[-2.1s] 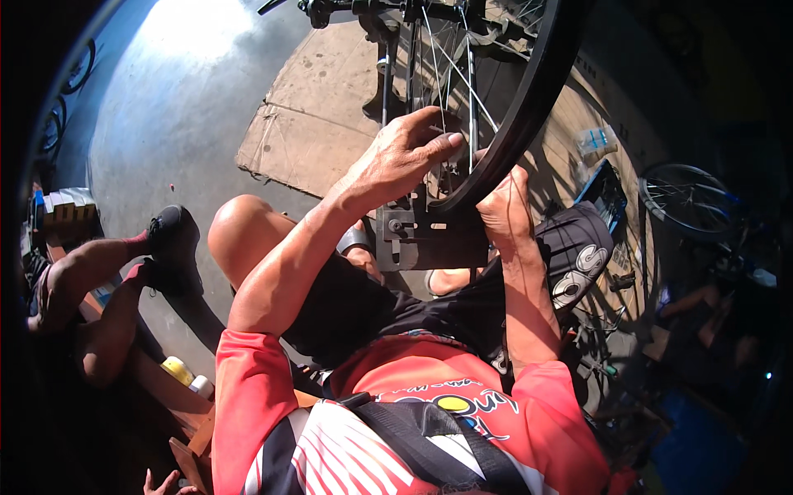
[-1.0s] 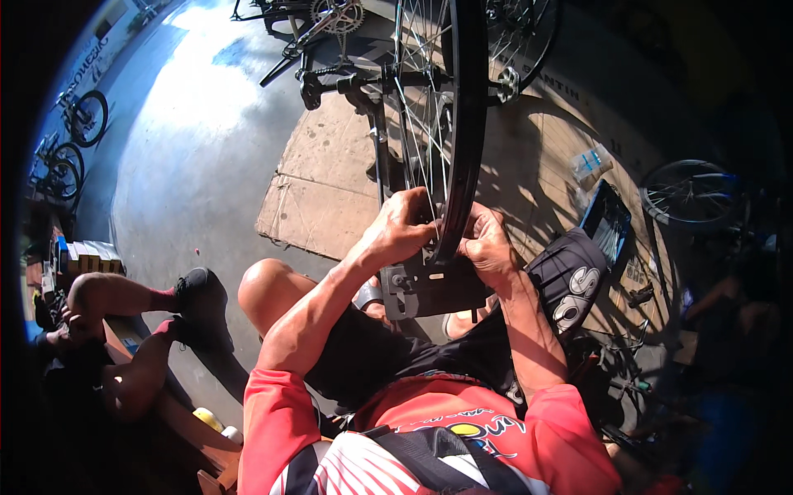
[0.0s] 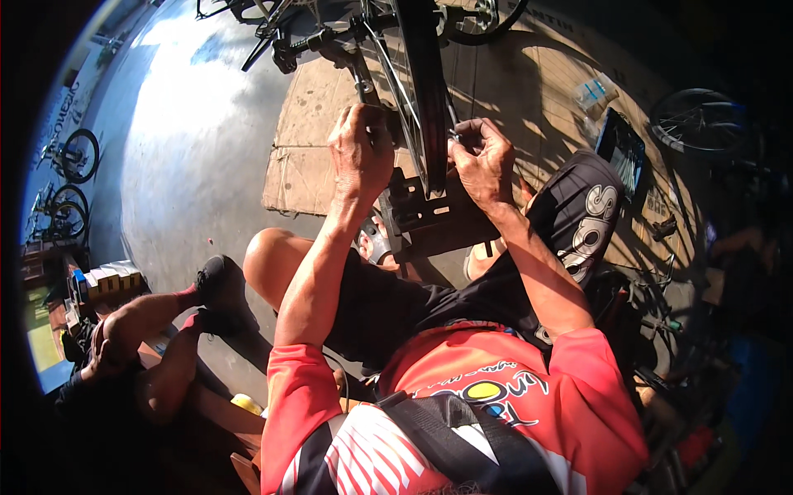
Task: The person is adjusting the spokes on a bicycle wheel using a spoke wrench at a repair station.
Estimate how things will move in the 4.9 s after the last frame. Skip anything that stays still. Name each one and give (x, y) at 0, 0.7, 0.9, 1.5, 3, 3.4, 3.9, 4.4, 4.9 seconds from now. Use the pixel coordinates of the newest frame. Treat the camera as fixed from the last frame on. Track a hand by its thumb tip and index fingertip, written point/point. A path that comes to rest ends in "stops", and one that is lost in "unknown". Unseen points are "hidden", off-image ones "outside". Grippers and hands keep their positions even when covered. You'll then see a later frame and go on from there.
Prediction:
black-rimmed spoked bicycle wheel: (419, 62) (414, 57) (415, 60) (414, 60) (433, 61) (438, 64) stops
small round silver spoke wrench: (454, 137) (451, 134) (452, 136) (450, 136) (434, 164) stops
left hand: (377, 121)/(379, 116) (394, 132)/(390, 115) (397, 135)/(393, 115) (412, 139)/(408, 127) (408, 122)/(419, 137) (440, 158)/(435, 146) (426, 138)/(425, 136) (435, 152)/(430, 141) (423, 141)/(418, 133)
right hand: (452, 137)/(457, 131) (451, 138)/(457, 130) (452, 138)/(458, 132) (451, 138)/(457, 133) (428, 165)/(435, 150) (440, 166)/(438, 141) (432, 160)/(440, 146) (442, 166)/(439, 147) (430, 166)/(433, 144)

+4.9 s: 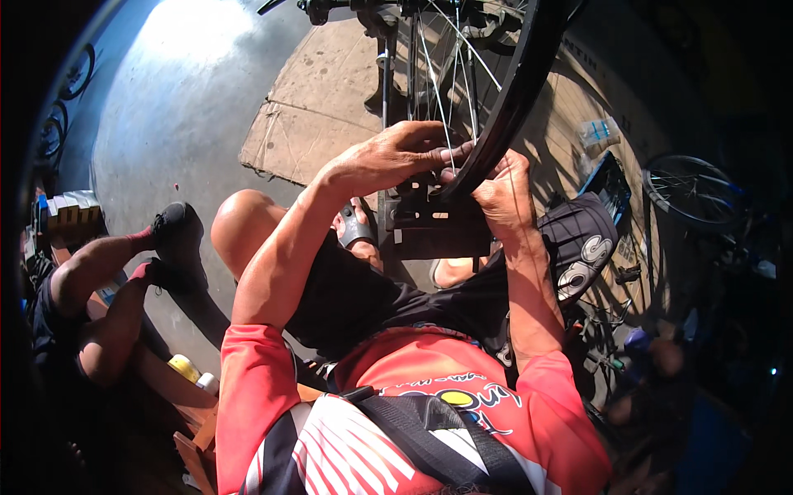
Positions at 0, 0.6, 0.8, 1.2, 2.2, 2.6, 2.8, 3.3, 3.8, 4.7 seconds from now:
black-rimmed spoked bicycle wheel: (493, 68) (499, 67) (497, 67) (477, 20) (459, 13) (471, 12) (480, 25) (465, 56) stops
small round silver spoke wrench: (454, 166) (456, 162) (471, 145) (451, 152) (461, 165) (461, 155) (470, 145) stops
left hand: (450, 145)/(442, 132) (455, 132)/(440, 122) (449, 128)/(443, 110) (456, 119)/(456, 105) (459, 158)/(448, 149) (433, 126)/(439, 42) (434, 122)/(477, 67) (401, 112)/(404, 97) (402, 118)/(410, 99) (428, 126)/(422, 124)
right hand: (447, 172)/(457, 149) (480, 152)/(475, 136) (482, 134)/(487, 129) (454, 169)/(456, 153) (455, 173)/(459, 157) (459, 153)/(462, 146) (470, 142)/(477, 139) stops

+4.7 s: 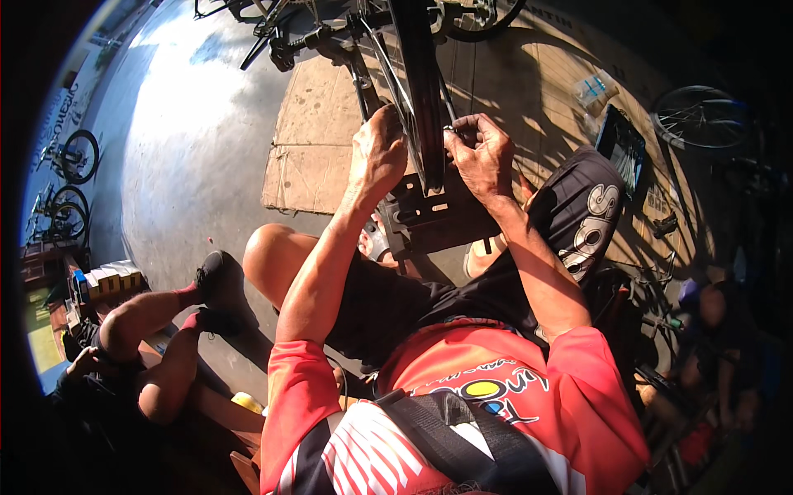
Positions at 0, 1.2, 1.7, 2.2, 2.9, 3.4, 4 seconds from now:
black-rimmed spoked bicycle wheel: (413, 59) (416, 65) (420, 56) (430, 53) (429, 66) (427, 52) outside
small round silver spoke wrench: (449, 130) (450, 130) (443, 142) (434, 155) (437, 159) (439, 154) (443, 148)
left hand: (405, 128)/(400, 127) (403, 127)/(405, 115) (415, 126)/(404, 110) (419, 134)/(420, 132) (442, 148)/(426, 139) (423, 115)/(424, 116) (437, 127)/(434, 133)
right hand: (446, 131)/(456, 129) (448, 131)/(457, 128) (449, 132)/(457, 127) (435, 157)/(436, 137) (438, 161)/(436, 143) (449, 152)/(444, 139) (443, 149)/(446, 135)

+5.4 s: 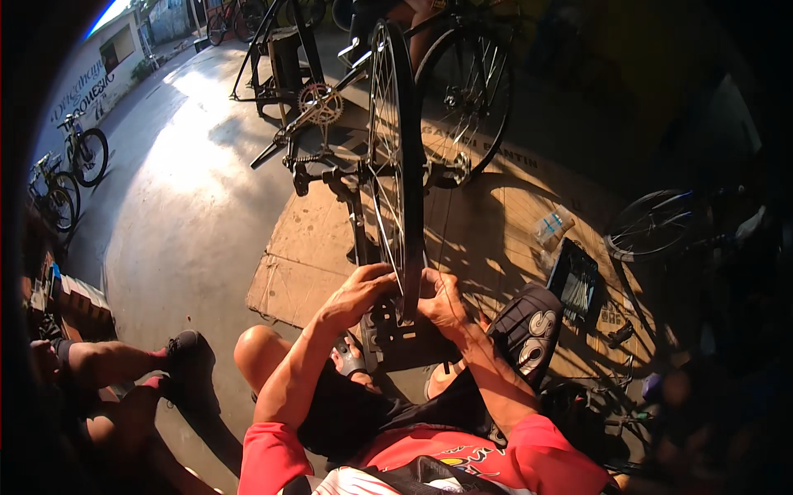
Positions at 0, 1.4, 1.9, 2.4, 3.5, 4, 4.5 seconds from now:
black-rimmed spoked bicycle wheel: (396, 167) (425, 216) (421, 224) (413, 209) (408, 209) (406, 211) hidden
small round silver spoke wrench: hidden (412, 294) (411, 291) hidden (430, 271) stops
left hand: (391, 274)/(398, 272) (401, 261)/(406, 266) (408, 282)/(401, 266) (395, 260)/(394, 213) (381, 259)/(382, 254) (381, 265)/(383, 252) unknown
right hand: (403, 295)/(410, 286) (412, 294)/(415, 286) (411, 292)/(410, 281) (420, 282)/(425, 272) (429, 274)/(432, 268) stops

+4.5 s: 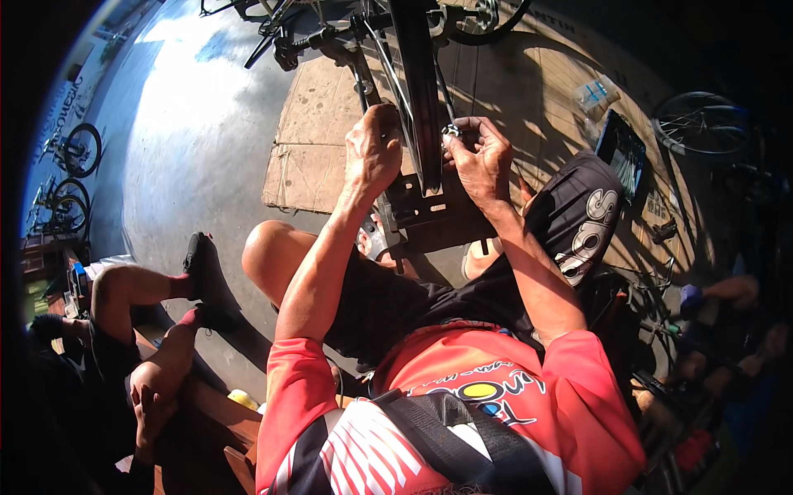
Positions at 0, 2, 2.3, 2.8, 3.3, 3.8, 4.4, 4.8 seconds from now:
black-rimmed spoked bicycle wheel: hidden (415, 64) (420, 54) (426, 64) (435, 68) (434, 64) (429, 54) (411, 39)
small round silver spoke wrench: (452, 130) (452, 128) (443, 141) (429, 163) (436, 157) (433, 156) (431, 154) (436, 147)
right hand: (448, 134)/(454, 125) (448, 133)/(454, 124) (440, 157)/(438, 144) (422, 162)/(428, 149) (437, 162)/(441, 142) (443, 142)/(445, 130) (434, 159)/(432, 141) (433, 154)/(437, 141)

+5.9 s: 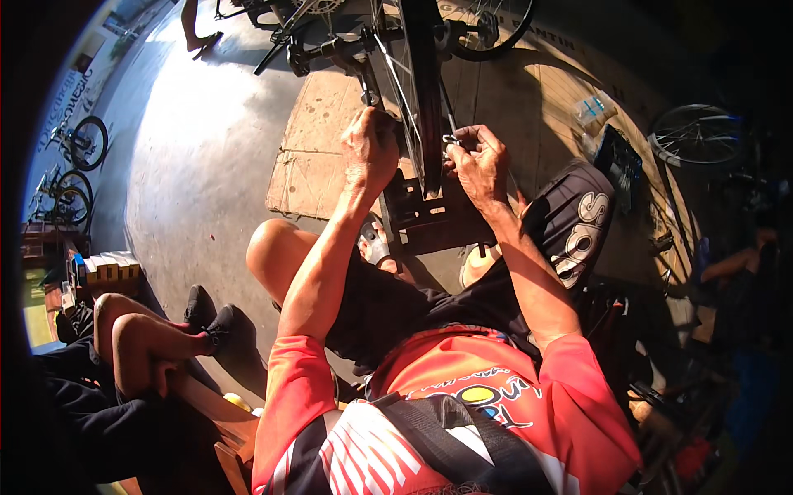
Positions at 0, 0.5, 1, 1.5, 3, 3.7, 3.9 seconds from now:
left hand: (382, 126)/(385, 121) (396, 139)/(397, 121) (399, 140)/(399, 121) stops

